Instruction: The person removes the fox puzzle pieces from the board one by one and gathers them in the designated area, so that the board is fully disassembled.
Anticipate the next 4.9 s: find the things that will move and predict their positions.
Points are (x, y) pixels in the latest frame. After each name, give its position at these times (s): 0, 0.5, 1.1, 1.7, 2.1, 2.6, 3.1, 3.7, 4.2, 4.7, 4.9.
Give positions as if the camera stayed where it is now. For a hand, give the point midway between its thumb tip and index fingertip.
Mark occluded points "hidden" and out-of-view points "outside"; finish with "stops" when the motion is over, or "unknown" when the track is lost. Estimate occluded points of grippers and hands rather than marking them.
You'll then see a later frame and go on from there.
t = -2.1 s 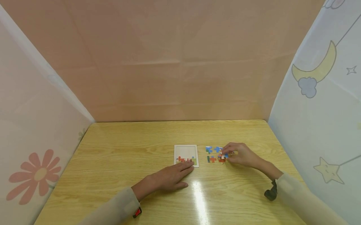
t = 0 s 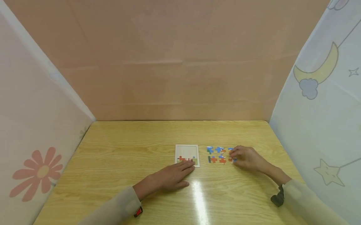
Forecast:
left hand: (194, 177) (195, 178) (195, 181) (196, 184) stops
right hand: (236, 162) (221, 155) (204, 151) (190, 155) (187, 157) (184, 159) (184, 159) (183, 161) stops

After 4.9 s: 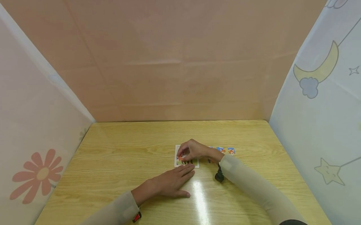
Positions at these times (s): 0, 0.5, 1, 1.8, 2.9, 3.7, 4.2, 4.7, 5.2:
orange and pale green corner puzzle piece: (180, 161) (180, 160) (183, 157) (195, 157) (212, 166) (214, 171) stops
right hand: (182, 161) (183, 160) (186, 156) (199, 156) (215, 166) (217, 172) (217, 172) (217, 172) (214, 165)

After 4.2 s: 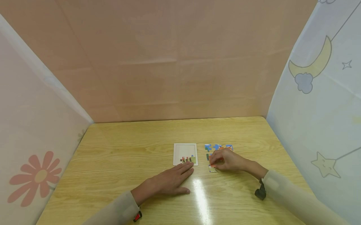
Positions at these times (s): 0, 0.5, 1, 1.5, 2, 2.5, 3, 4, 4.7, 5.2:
right hand: (215, 169) (215, 169) (212, 162) (200, 155) (192, 154) (190, 157) stops

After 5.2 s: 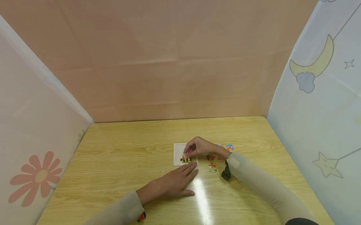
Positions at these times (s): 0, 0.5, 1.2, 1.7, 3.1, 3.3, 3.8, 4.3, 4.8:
puzzle piece with dark fox legs: (186, 159) (187, 157) (195, 154) (203, 156) (221, 166) stops
right hand: (188, 158) (189, 155) (199, 152) (206, 153) (226, 164) (226, 165) (226, 165) (227, 164) (221, 162)

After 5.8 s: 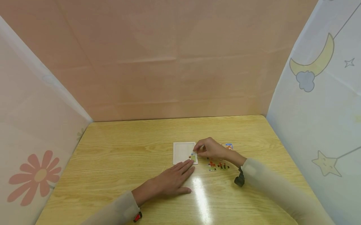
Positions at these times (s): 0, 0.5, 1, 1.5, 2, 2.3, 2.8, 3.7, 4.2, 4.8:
green corner puzzle piece with blue tab: (193, 157) (193, 158) (193, 158) (193, 158) (193, 158) (193, 157) (197, 156) (212, 157) (223, 162) (233, 165)
right hand: (199, 155) (196, 158) (196, 161) (195, 160) (194, 157) (195, 156) (199, 153) (215, 155) (226, 159) (237, 162)

